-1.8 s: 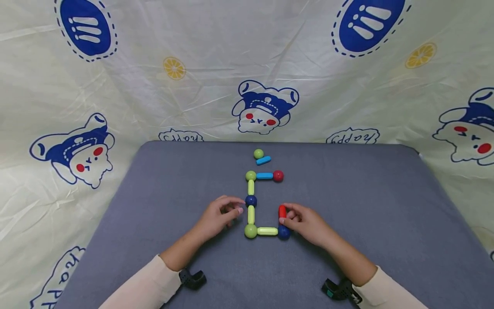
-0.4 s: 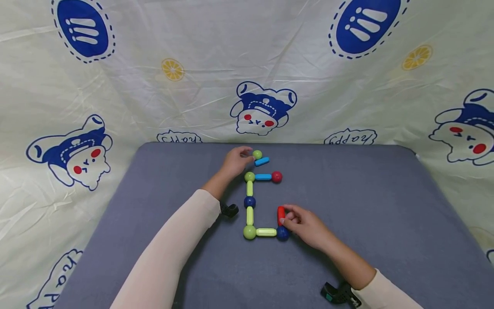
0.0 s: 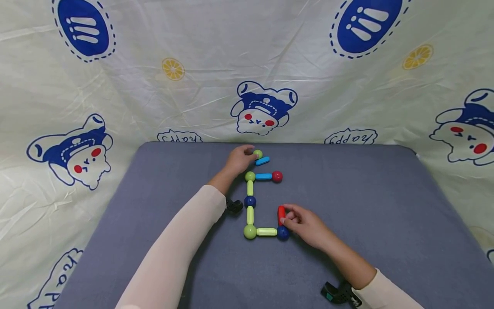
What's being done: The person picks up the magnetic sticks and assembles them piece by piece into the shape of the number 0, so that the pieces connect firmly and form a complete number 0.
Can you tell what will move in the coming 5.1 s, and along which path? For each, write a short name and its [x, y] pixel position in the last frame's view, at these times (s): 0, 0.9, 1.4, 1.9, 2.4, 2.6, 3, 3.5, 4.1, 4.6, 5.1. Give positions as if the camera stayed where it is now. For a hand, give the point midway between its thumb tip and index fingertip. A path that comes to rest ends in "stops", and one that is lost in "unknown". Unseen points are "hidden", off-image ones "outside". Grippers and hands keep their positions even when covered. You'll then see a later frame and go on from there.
green magnetic ball: [258, 154] [256, 153] [259, 156] [266, 164] [272, 178] [274, 186] [276, 194] [279, 202] stops
left hand: [264, 152] [265, 152] [268, 156] [275, 163] [282, 177] [284, 185] [286, 192] [289, 199] [291, 200] [287, 193] [271, 188]

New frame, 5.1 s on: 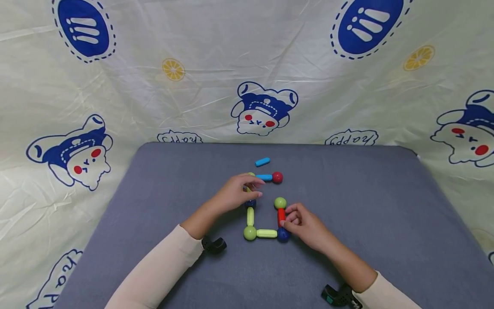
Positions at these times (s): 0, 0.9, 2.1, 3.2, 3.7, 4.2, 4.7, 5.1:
light blue magnetic stick: [262, 161] [262, 161] [262, 161] [265, 164] [268, 159] [277, 162] [279, 176] [279, 185]
left hand: [271, 189] [260, 200] stops
right hand: [292, 216] [294, 206] [277, 160] [272, 164] [277, 160] [285, 162] [286, 174] [287, 183]

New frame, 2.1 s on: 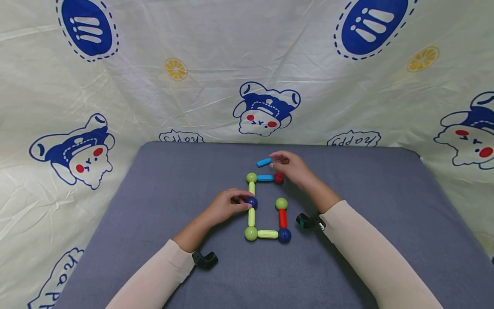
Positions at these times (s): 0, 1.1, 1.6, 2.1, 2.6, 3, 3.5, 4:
light blue magnetic stick: [264, 162] [266, 165] [270, 160] [279, 162] [280, 177] [280, 186] stops
right hand: [279, 161] [274, 165] [278, 160] [287, 163] [288, 175] [289, 183] stops

